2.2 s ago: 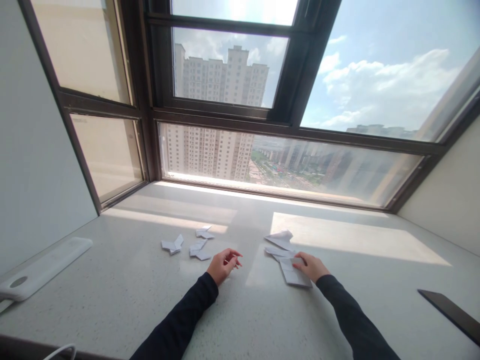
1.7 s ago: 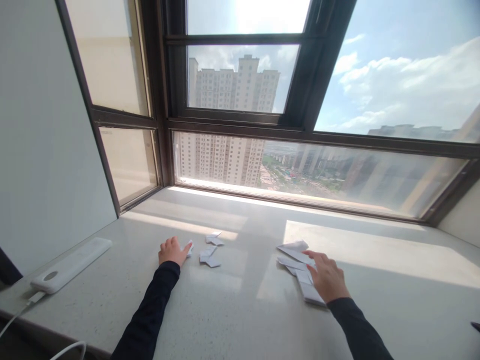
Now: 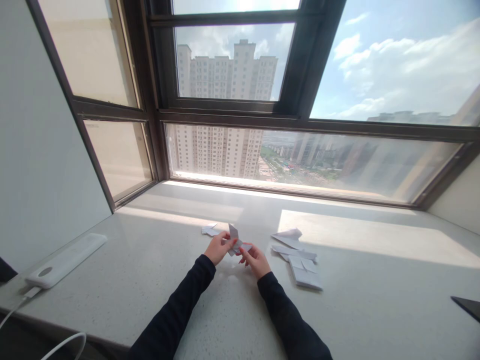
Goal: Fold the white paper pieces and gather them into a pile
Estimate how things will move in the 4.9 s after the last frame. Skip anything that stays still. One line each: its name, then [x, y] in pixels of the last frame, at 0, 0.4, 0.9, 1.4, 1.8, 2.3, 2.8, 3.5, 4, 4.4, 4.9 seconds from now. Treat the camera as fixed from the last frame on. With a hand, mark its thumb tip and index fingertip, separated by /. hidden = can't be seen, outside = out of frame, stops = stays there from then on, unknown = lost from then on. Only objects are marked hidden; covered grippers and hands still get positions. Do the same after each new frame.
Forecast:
small folded white paper piece: [235, 240] [236, 250] [240, 250] [240, 250] [240, 252] [244, 250] [251, 248] [248, 243] [285, 273] [320, 301] [321, 305]
small folded white paper piece: [236, 248] [238, 256] [240, 253] [241, 253] [241, 254] [245, 252] [251, 249] [248, 245] [285, 276] [320, 305] [319, 308]
small folded white paper piece: [210, 230] [210, 230] [210, 230] [210, 230] [210, 230] [210, 232] [240, 242] [242, 239] [282, 270] [320, 299] [318, 302]
left hand: [236, 240]/[233, 242] [231, 251]/[232, 247] [238, 258]/[242, 249] [236, 257]/[240, 239] [234, 259]/[240, 244] [215, 235]/[210, 228] [244, 258]/[242, 242] [242, 250]/[241, 237] [238, 249]/[237, 237] [238, 253]/[241, 247] [237, 252]/[240, 248]
right hand: [242, 249]/[240, 246] [246, 250]/[247, 250] [245, 254]/[243, 251] [245, 253]/[246, 256] [243, 257]/[245, 261] [245, 254]/[247, 257] [244, 250]/[242, 250] [246, 250]/[248, 248] unknown

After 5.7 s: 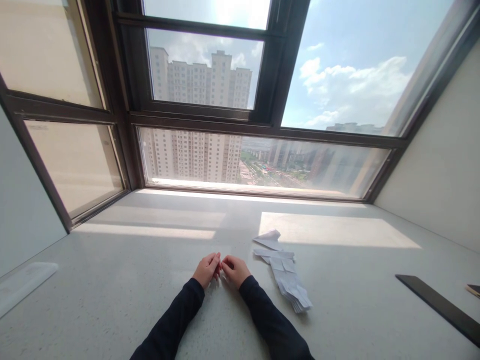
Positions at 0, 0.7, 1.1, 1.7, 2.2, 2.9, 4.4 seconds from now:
left hand: [223, 256]/[220, 269] [225, 264]/[222, 275] stops

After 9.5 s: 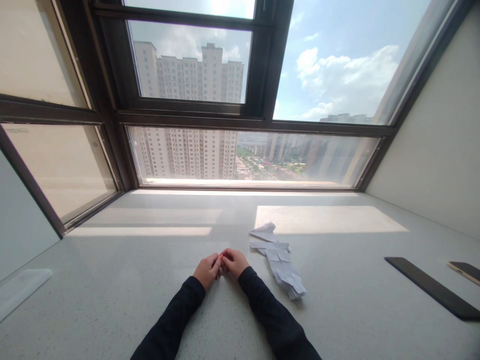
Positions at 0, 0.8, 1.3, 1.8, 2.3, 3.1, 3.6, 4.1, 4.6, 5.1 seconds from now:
rectangular folded white paper: [281, 268] [281, 268] [281, 268] [281, 268] [281, 268] [281, 268] [281, 268] [276, 258] [244, 268] [218, 277]
narrow folded white paper: [269, 246] [269, 246] [269, 246] [269, 246] [269, 246] [269, 246] [269, 246] [261, 245] [247, 244] [226, 251]
left hand: [223, 259]/[220, 270] [223, 259]/[221, 270] [223, 259]/[222, 271] [223, 258]/[222, 270] [223, 259]/[222, 270] [223, 259]/[222, 270] [223, 259]/[221, 272] [307, 295]/[296, 266] [226, 264]/[228, 248] [206, 253]/[207, 236]
right hand: [223, 259]/[219, 260] [223, 259]/[219, 260] [223, 258]/[217, 260] [223, 258]/[217, 259] [223, 258]/[217, 259] [223, 258]/[217, 259] [228, 247]/[222, 246] [268, 239]/[264, 234] [253, 254]/[252, 246] [256, 237]/[260, 228]

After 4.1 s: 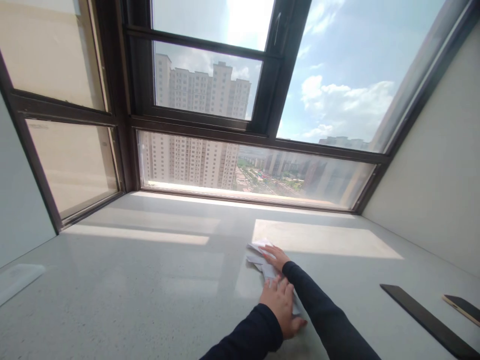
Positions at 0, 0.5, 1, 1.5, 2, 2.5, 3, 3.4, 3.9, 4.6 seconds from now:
white paper airplane: [261, 247] [261, 248] [258, 247] [258, 248] [250, 252] hidden hidden hidden hidden hidden
rectangular folded white paper: [271, 276] [238, 284] [212, 290] [214, 296] [236, 285] [217, 293] [220, 291] [214, 295] [219, 292] [206, 288]
narrow folded white paper: [257, 261] [244, 258] [222, 264] [231, 259] [235, 255] hidden hidden hidden hidden hidden
left hand: [302, 319]/[292, 286] [221, 277]/[223, 261] [202, 264]/[204, 246] [200, 268]/[201, 253] [212, 268]/[210, 254] [207, 264]/[208, 249] [217, 281]/[213, 257] [195, 255]/[196, 242] [220, 269]/[215, 252] [207, 254]/[203, 244]
right hand: [265, 255]/[260, 249] [248, 269]/[248, 261] [253, 251]/[257, 243] [208, 290]/[210, 264] [253, 251]/[257, 241] [216, 279]/[220, 258] [228, 270]/[231, 253] [219, 277]/[219, 261] [234, 260]/[235, 251] [217, 285]/[223, 255]

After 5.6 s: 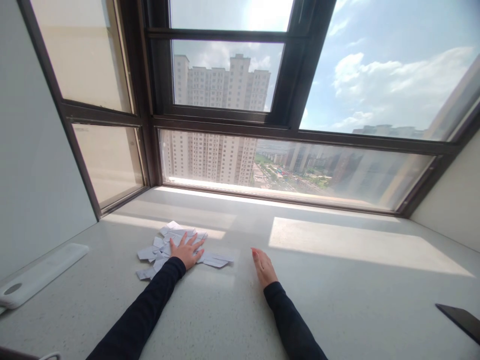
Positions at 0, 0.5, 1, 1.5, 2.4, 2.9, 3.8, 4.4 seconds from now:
left hand: [202, 251]/[206, 241] [231, 258]/[231, 243] [207, 251]/[212, 241] [223, 261]/[219, 268] stops
right hand: [256, 253]/[250, 250] [242, 265]/[244, 252] [244, 262]/[245, 253] [245, 268]/[245, 256] stops

